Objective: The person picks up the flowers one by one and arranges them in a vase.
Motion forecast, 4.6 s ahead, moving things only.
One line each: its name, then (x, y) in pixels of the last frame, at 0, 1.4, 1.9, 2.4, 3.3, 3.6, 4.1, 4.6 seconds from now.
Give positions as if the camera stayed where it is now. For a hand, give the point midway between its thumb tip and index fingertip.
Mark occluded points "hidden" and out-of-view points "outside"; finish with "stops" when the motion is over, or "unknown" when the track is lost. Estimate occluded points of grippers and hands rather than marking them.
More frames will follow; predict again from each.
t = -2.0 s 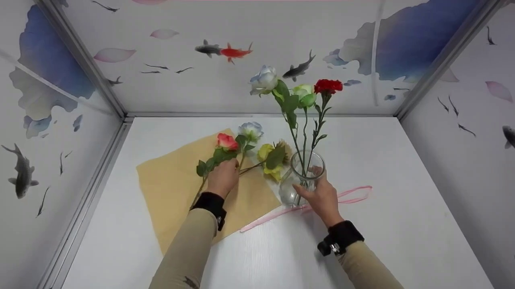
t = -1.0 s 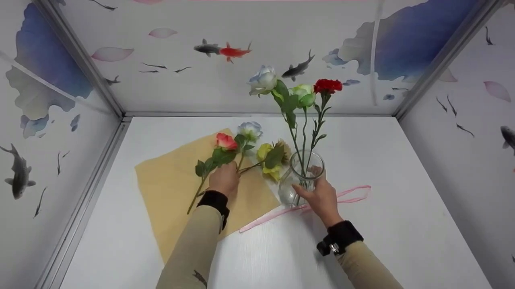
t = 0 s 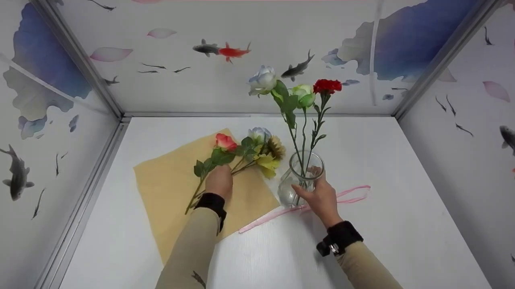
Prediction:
pale blue rose: (257, 136) (256, 128) (264, 140) (277, 160) (309, 164) (318, 154) (336, 147) (369, 137)
left hand: (233, 174) (221, 171) (214, 166) (219, 167) (244, 170) (252, 170) (264, 168) (289, 164)

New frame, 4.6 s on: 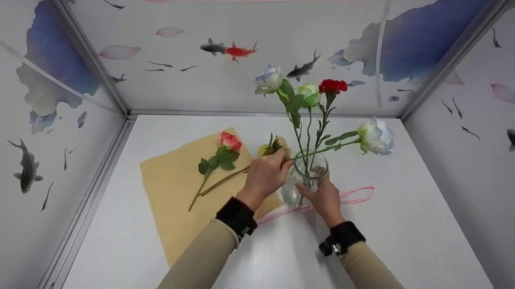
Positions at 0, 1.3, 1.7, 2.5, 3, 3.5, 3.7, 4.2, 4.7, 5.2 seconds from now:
pale blue rose: (374, 137) (431, 113) (435, 109) (470, 88) (436, 93) (416, 108) (408, 109) (391, 107) (370, 102) (365, 103)
left hand: (293, 163) (333, 157) (336, 154) (351, 151) (344, 158) (334, 162) (331, 164) (325, 164) (319, 165) (317, 166)

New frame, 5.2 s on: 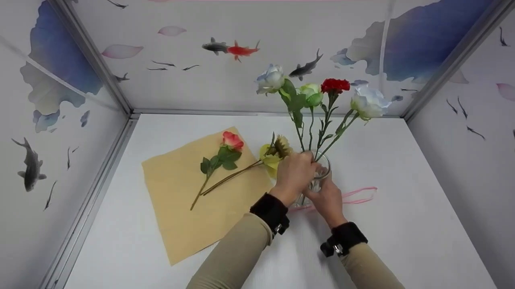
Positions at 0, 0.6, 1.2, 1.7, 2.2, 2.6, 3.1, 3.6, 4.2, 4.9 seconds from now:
pale blue rose: (368, 103) (361, 100) (357, 106) stops
left hand: (319, 166) (317, 163) (316, 162) (306, 164) (291, 165) (284, 166) (269, 166) (257, 168) (249, 170) (248, 172)

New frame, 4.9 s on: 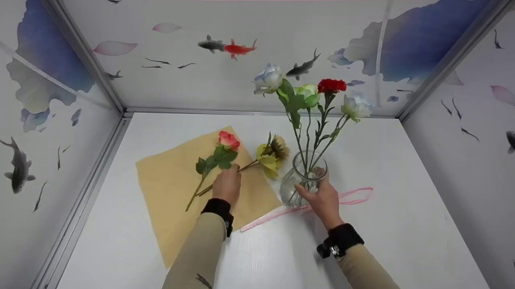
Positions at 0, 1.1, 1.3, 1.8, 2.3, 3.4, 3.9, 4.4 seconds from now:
cream sunflower: (278, 148) (278, 146) (277, 139) (280, 137) (274, 139) (283, 152) (296, 159) (312, 164)
left hand: (244, 173) (241, 174) (240, 171) (240, 170) (233, 171) (239, 174) (246, 174) (253, 172)

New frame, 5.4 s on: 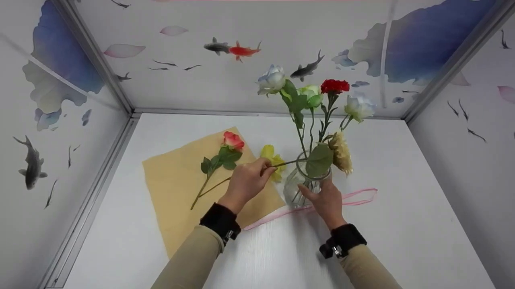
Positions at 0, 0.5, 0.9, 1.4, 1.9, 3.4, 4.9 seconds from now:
cream sunflower: (339, 153) (372, 153) (402, 146) (423, 148) (443, 141) (412, 119) (384, 120)
left hand: (277, 169) (300, 166) (319, 162) (333, 163) (346, 160) (341, 161) (329, 165)

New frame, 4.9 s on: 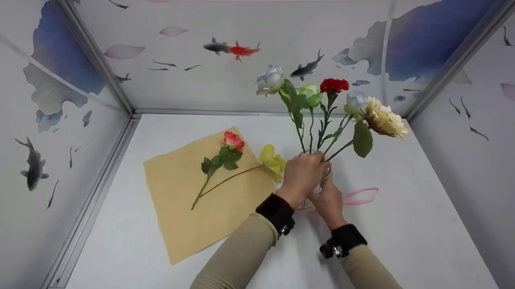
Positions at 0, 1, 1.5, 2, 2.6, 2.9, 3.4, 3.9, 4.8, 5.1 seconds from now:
cream sunflower: (384, 119) (371, 128) (370, 137) stops
left hand: (329, 164) (327, 164) (327, 165) (325, 168) (313, 172) (302, 171) (291, 169) (280, 168) (257, 174) (254, 173)

